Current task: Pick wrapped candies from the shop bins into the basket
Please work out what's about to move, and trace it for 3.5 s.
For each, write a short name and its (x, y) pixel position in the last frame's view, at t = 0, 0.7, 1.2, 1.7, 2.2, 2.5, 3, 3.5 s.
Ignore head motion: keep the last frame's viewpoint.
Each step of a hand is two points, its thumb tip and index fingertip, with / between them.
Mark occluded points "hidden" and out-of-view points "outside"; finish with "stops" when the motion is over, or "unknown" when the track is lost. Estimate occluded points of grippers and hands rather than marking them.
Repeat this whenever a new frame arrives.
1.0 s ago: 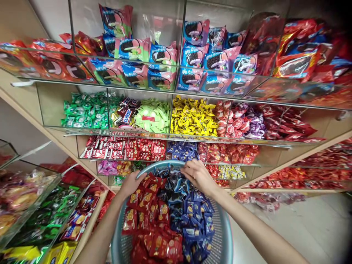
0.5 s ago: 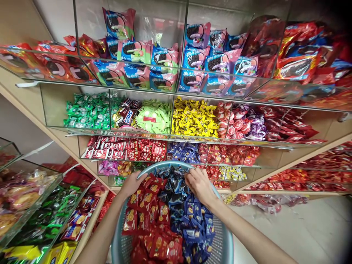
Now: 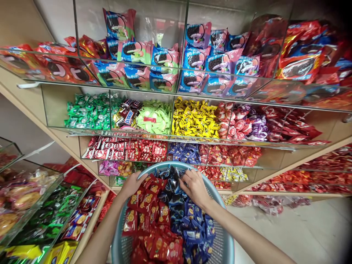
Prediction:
blue candy packet: hidden hidden hidden hidden hidden (193, 150) (200, 198) (199, 198)
right hand: (181, 179)/(184, 185) (189, 160)/(188, 156) (189, 160)/(190, 158) (183, 157)/(183, 154) (182, 157)/(185, 156) (192, 154)/(195, 155) (203, 210)/(202, 201) (200, 199)/(199, 192)

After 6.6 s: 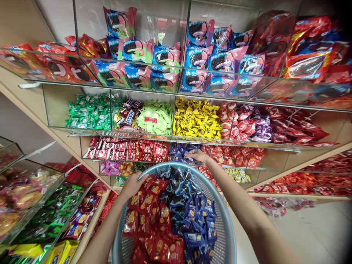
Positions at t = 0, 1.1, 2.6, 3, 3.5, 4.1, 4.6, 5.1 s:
black and blue wrapped candy: hidden hidden hidden (200, 159) (180, 182) (166, 182) hidden hidden

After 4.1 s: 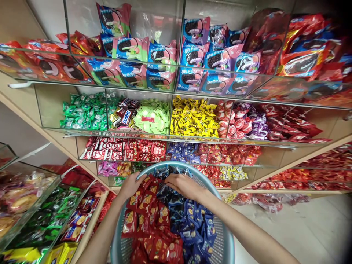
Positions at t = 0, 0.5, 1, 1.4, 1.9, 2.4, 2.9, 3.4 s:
light blue plastic basket: (172, 224) (173, 224) (173, 222) (173, 222) (172, 223) (172, 224) (172, 223) (174, 214)
right hand: (167, 184)/(165, 186) (194, 150)/(191, 150) (190, 149)/(192, 147) (189, 153)/(191, 147) (191, 149)/(193, 146) (182, 178)/(181, 169) (182, 153)/(181, 152) (182, 144)/(183, 140)

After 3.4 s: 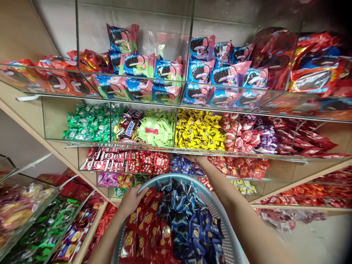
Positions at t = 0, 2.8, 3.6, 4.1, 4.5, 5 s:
right hand: (186, 154)/(187, 150) (178, 161)/(179, 156) (185, 167)/(181, 161) (182, 159)/(181, 157) unknown

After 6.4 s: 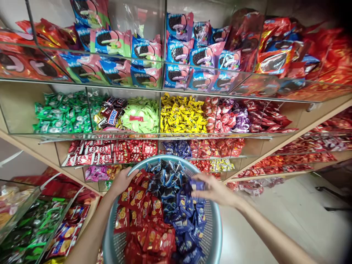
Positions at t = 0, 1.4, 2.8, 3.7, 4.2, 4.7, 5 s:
blue candy packet: (197, 186) (195, 201) hidden hidden hidden hidden hidden
blue candy packet: hidden hidden (178, 148) (193, 205) (192, 206) (192, 207) hidden
right hand: (192, 194)/(189, 183) (197, 211)/(200, 216) (176, 149)/(178, 150) (196, 204)/(197, 210) (198, 201)/(199, 208) (196, 202)/(197, 208) (194, 184)/(196, 183)

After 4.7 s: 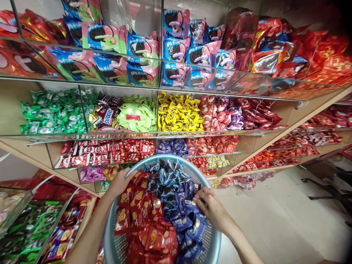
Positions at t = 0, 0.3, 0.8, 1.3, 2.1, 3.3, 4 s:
blue candy packet: hidden hidden hidden hidden (187, 145) (213, 190) hidden
right hand: (195, 198)/(196, 205) (193, 181)/(194, 180) (178, 154)/(176, 146) (178, 153)/(175, 151) (186, 145)/(187, 149) (220, 194)/(211, 191) (209, 206)/(211, 198)

